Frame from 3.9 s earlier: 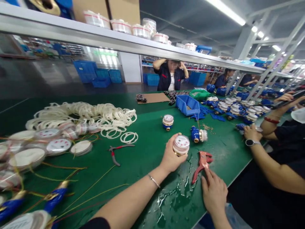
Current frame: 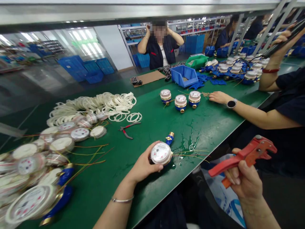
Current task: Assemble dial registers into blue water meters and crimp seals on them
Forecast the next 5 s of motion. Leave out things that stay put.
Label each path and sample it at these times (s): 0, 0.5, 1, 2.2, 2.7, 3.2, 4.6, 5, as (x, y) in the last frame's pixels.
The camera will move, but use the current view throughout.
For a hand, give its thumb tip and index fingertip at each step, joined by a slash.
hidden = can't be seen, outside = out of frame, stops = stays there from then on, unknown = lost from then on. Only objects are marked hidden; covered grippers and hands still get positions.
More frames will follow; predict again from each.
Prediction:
red-orange wire stripper pliers: (248, 156) (243, 157) (218, 142) (180, 151) (161, 165) (188, 160) (166, 111) (161, 120)
blue water meter with white dial: (162, 153) (163, 152) (162, 153) (154, 159) (151, 163) (154, 162) (152, 160) (154, 156)
left hand: (164, 167)/(160, 142) (168, 167)/(153, 142) (168, 162)/(156, 147) (167, 169)/(155, 151) (166, 172)/(154, 154) (166, 172)/(154, 153) (162, 170)/(153, 150) (160, 167)/(155, 146)
right hand: (240, 162)/(234, 151) (232, 163)/(225, 152) (197, 147)/(199, 142) (158, 161)/(159, 152) (147, 182)/(146, 174) (164, 166)/(169, 158) (157, 118)/(163, 120) (161, 121)/(160, 119)

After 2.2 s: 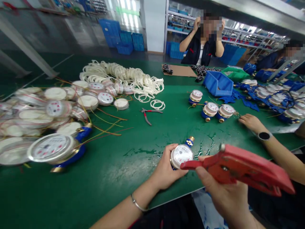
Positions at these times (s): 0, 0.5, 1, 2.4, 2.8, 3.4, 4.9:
red-orange wire stripper pliers: (236, 168) (196, 169) (239, 181) (205, 112) (189, 118) (191, 121) (191, 121)
left hand: (187, 172)/(178, 147) (186, 175)/(177, 150) (185, 174)/(177, 149) (181, 171)/(177, 145) (181, 166)/(179, 142) (188, 181)/(194, 145) (192, 163)/(177, 142)
right hand: (202, 165)/(202, 156) (175, 180)/(174, 170) (204, 174)/(208, 166) (194, 115)/(196, 120) (189, 119)/(188, 117) (190, 157)/(189, 150) (193, 168)/(192, 160)

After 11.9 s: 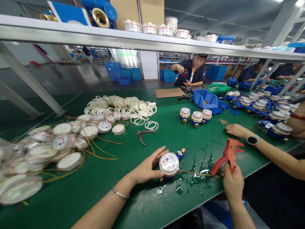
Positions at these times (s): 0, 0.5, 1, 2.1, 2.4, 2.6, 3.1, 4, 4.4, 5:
red-orange wire stripper pliers: (229, 155) (231, 156) hidden (195, 137) (204, 138) (191, 167) (188, 164) (190, 129) (197, 141) (199, 145)
left hand: (165, 177)/(165, 149) (173, 177)/(164, 155) (171, 176)/(167, 152) (173, 177)/(166, 157) (173, 180)/(165, 158) (174, 181)/(166, 159) (174, 184)/(165, 160) (172, 180)/(166, 154) (171, 178)/(170, 148) (173, 179)/(172, 146)

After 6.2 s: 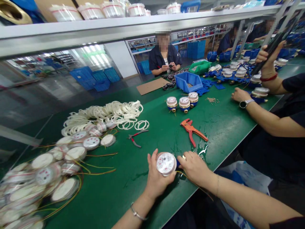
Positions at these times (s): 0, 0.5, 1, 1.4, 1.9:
blue water meter with white dial: (166, 163) (165, 166) (165, 169) (165, 170) (164, 171)
left hand: (174, 171)/(158, 151) (174, 167)/(152, 160) (171, 175)/(156, 161) (166, 186)/(163, 154) (168, 186)/(163, 159)
right hand: (181, 165)/(181, 162) (181, 174)/(181, 166) (179, 182)/(179, 175) (186, 172)/(185, 163) (191, 159)/(190, 155)

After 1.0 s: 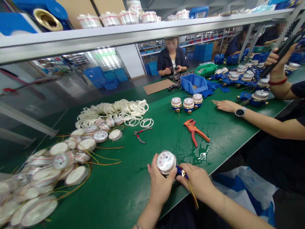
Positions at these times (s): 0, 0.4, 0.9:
left hand: (172, 169)/(159, 155) (166, 178)/(165, 150) (168, 178)/(165, 154)
right hand: (179, 176)/(180, 170) (186, 167)/(185, 159) (192, 156)/(191, 152)

